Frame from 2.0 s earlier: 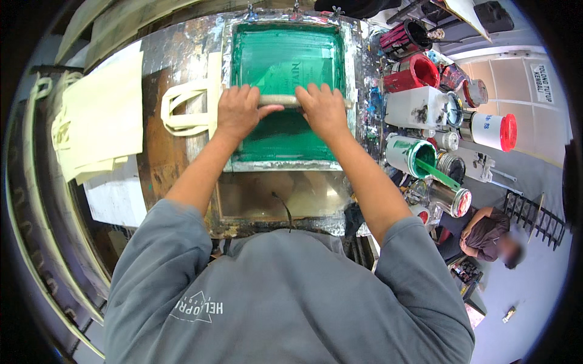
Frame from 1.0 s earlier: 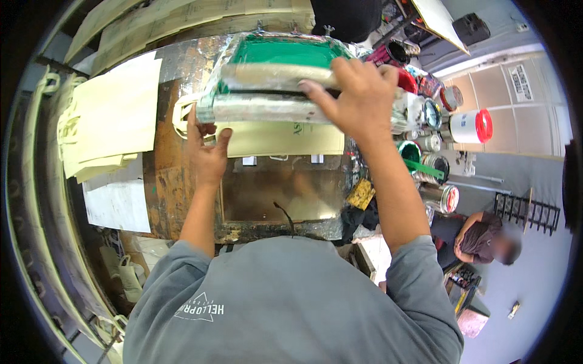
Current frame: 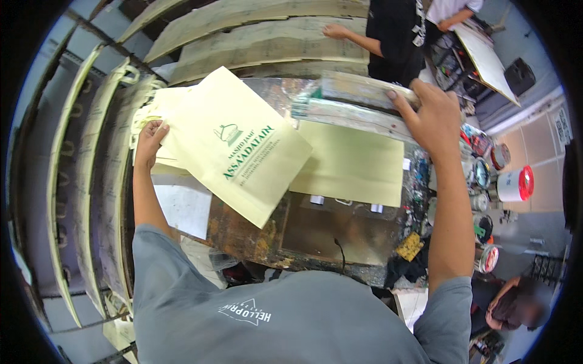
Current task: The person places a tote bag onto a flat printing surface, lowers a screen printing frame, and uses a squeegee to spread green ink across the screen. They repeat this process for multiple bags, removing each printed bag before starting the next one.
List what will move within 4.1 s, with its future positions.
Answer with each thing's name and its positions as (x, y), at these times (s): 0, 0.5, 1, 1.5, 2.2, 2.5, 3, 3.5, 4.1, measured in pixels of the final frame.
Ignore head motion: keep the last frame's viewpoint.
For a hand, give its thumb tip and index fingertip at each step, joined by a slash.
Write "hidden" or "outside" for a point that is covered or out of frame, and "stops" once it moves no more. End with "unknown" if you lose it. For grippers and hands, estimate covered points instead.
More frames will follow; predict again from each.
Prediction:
wooden squeegee: (375, 93) (377, 72) (387, 89) (356, 187) (361, 110) (357, 111) (351, 181) (349, 198) (381, 88)
screen printing frame with green ink: (360, 111) (375, 98) (382, 115) (361, 150) (360, 152) (360, 152) (360, 152) (360, 152) (366, 114)
pale yellow tote bag: (239, 146) (237, 132) (237, 132) (237, 132) (237, 132) hidden hidden hidden hidden
pale yellow tote bag: (351, 164) (352, 159) (303, 150) (303, 150) (303, 150) (303, 150) (303, 150) (303, 150) (346, 163)
left hand: (166, 125)/(164, 122) (368, 229)/(371, 192) (351, 204)/(343, 163) (280, 188)/(306, 196) (316, 167)/(309, 178) (355, 111)/(337, 101) (343, 182)/(326, 172) (306, 211)/(298, 185) (303, 181)/(286, 177)
right hand: (391, 94)/(419, 102) (388, 69)/(417, 80) (387, 98)/(413, 94) (374, 201)/(375, 183) (377, 123)/(377, 108) (372, 123)/(371, 108) (365, 190)/(366, 175) (364, 208)/(362, 197) (383, 94)/(409, 94)

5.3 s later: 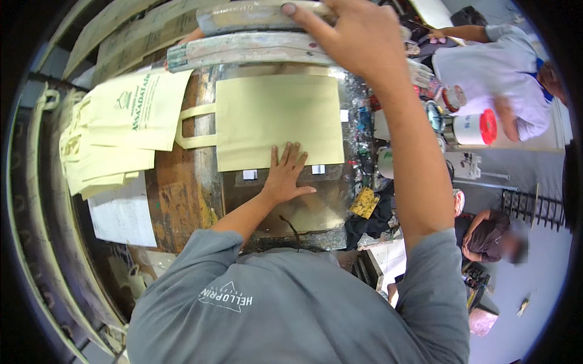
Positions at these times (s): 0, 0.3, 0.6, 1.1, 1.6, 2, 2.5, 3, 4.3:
wooden squeegee: (291, 16) (273, 20) (292, 104) (288, 124) (279, 65) (284, 103) (289, 156) (300, 91) (288, 35)
screen printing frame with green ink: (287, 49) (273, 45) (289, 110) (287, 113) (289, 115) (289, 115) (289, 115) (294, 92) (286, 66)
pale yellow tote bag: (278, 122) (277, 122) (219, 127) (219, 127) (219, 127) (219, 127) (219, 127) (219, 127) (143, 112)
left hand: (314, 190)/(305, 152) (309, 185)/(291, 142) (163, 161)/(217, 150) (205, 173)/(235, 178) (267, 84)/(248, 67) (275, 108)/(252, 102) (257, 179)/(231, 153) (233, 134)/(204, 116) (75, 124)/(71, 122)
right hand: (292, 9)/(336, 21) (291, 6)/(337, 21) (311, 120)/(317, 93) (303, 134)/(300, 119) (297, 71)/(293, 56) (300, 105)/(296, 97) (301, 163)/(301, 150) (297, 102)/(330, 90) (289, 35)/(328, 33)

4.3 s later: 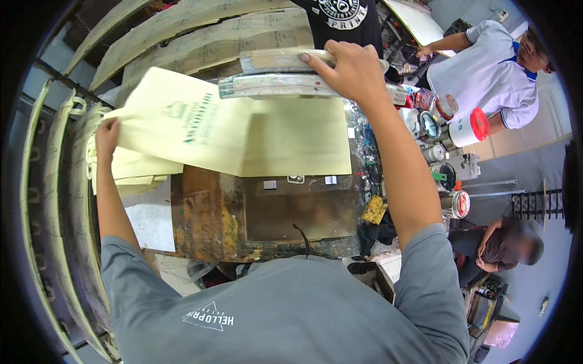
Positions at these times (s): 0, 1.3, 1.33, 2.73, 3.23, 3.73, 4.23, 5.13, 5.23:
wooden squeegee: (305, 62) (309, 155) (308, 162) (303, 133) (309, 167) (312, 136) (310, 58) (307, 58) (317, 62)
screen printing frame with green ink: (305, 86) (306, 130) (306, 128) (305, 129) (305, 129) (309, 114) (302, 85) (302, 80) (308, 84)
pale yellow tote bag: (296, 138) (296, 138) (296, 138) (296, 138) (296, 138) (296, 138) (299, 141) (152, 120) (155, 118)
left hand: (118, 122)/(113, 120) (236, 177)/(268, 181) (237, 177)/(268, 182) (298, 137)/(280, 134) (285, 194)/(257, 162) (265, 159)/(243, 142) (257, 164)/(249, 166) (119, 155)/(107, 159) (141, 149)/(124, 145)
right hand: (306, 61)/(334, 60) (326, 168)/(324, 147) (325, 173)/(322, 152) (319, 140)/(315, 127) (321, 179)/(322, 163) (314, 145)/(336, 135) (310, 60)/(338, 60) (327, 57)/(348, 56) (337, 62)/(356, 62)

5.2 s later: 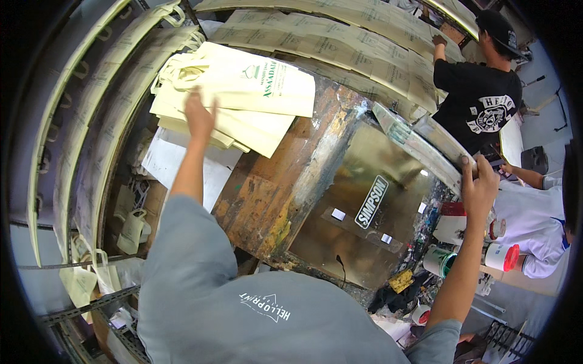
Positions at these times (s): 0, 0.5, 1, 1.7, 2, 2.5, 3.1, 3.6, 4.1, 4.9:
wooden squeegee: (446, 144) (446, 148) (451, 149) (458, 148) (453, 150) (416, 173) (381, 194) (398, 138) (392, 165) (367, 220)
screen printing frame with green ink: (422, 150) (422, 151) (428, 159) (439, 161) (435, 163) (413, 178) (386, 182) stops
pale yellow tote bag: hidden (232, 113) (328, 168) (359, 180) (358, 179) (327, 148) stops
left hand: (217, 102)/(200, 87) (247, 127)/(256, 115) (359, 215)/(371, 207) (379, 254)/(387, 220) (376, 253)/(384, 221) (335, 176)/(362, 165) (313, 202)/(329, 212) (379, 173)/(368, 156) (387, 165)/(373, 153) (323, 223)/(317, 195)
right hand: (464, 158)/(473, 166) (457, 161)/(468, 168) (455, 153)/(466, 164) (463, 147)/(472, 164) (461, 151)/(469, 168) (423, 188)/(440, 175) (391, 207)/(395, 197) (408, 155)/(413, 139) (397, 178)/(402, 164) (366, 234)/(379, 224)

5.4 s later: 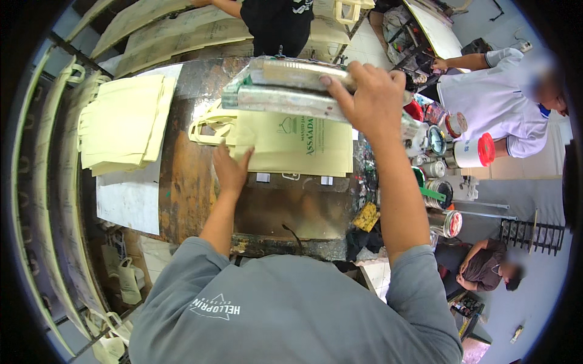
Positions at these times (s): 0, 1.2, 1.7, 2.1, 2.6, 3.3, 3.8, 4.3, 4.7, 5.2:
wooden squeegee: (321, 76) (331, 48) (327, 44) (315, 123) (303, 156) (305, 83) (304, 112) (301, 153) (299, 165) (310, 120)
screen printing frame with green ink: (314, 98) (331, 77) (325, 71) (307, 112) (303, 122) (305, 125) (305, 125) (305, 125) (305, 125) (308, 107)
pale yellow tote bag: hidden (291, 134) (294, 137) (241, 120) stops
left hand: (249, 151)/(223, 139) (316, 200)/(315, 163) (323, 206)/(324, 171) (211, 152)/(254, 143) (230, 171)/(254, 170) (299, 95)/(283, 66) (298, 116)/(278, 109) (298, 161)/(283, 141) (264, 193)/(246, 162) (260, 138)/(237, 116)
right hand: (322, 82)/(354, 83) (330, 45)/(357, 50) (328, 38)/(360, 49) (330, 142)/(339, 121) (319, 167)/(321, 152) (317, 94)/(318, 79) (315, 123)/(315, 107) (315, 167)/(316, 150) (309, 175)/(308, 162) (320, 131)/(337, 117)

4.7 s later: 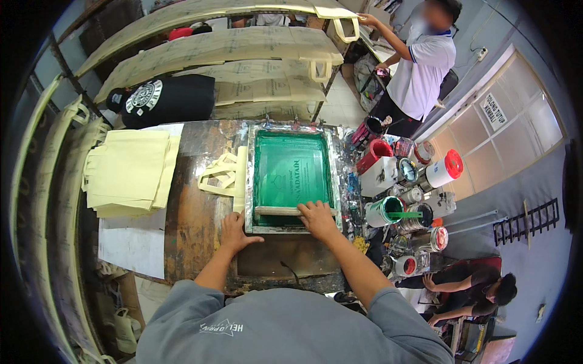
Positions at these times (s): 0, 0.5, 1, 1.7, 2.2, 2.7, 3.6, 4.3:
wooden squeegee: (291, 211) (298, 168) (302, 99) (293, 116) (297, 101) (298, 95) (294, 209) (298, 117)
screen printing frame with green ink: (291, 177) (295, 160) (298, 123) (286, 133) (288, 121) (295, 116) (293, 175) (291, 146)
pale yellow tote bag: (240, 177) (240, 177) (283, 182) (191, 190) (146, 113) (146, 113) (146, 113) hidden
pale yellow tote bag: hidden hidden hidden (286, 183) (283, 177) (288, 183) (239, 183) (284, 191)
left hand: (263, 240)/(244, 213) (258, 187)/(237, 170) (237, 209)/(226, 209) (124, 159)/(122, 155) (287, 237)/(281, 205) (305, 243)/(298, 217) (230, 219)/(252, 225) (272, 247)/(251, 210)
right hand: (302, 219)/(299, 207) (306, 177)/(319, 163) (302, 99)/(323, 100) (301, 118)/(324, 120) (303, 104)/(326, 104) (302, 88)/(323, 100) (310, 219)/(309, 203) (301, 120)/(328, 120)

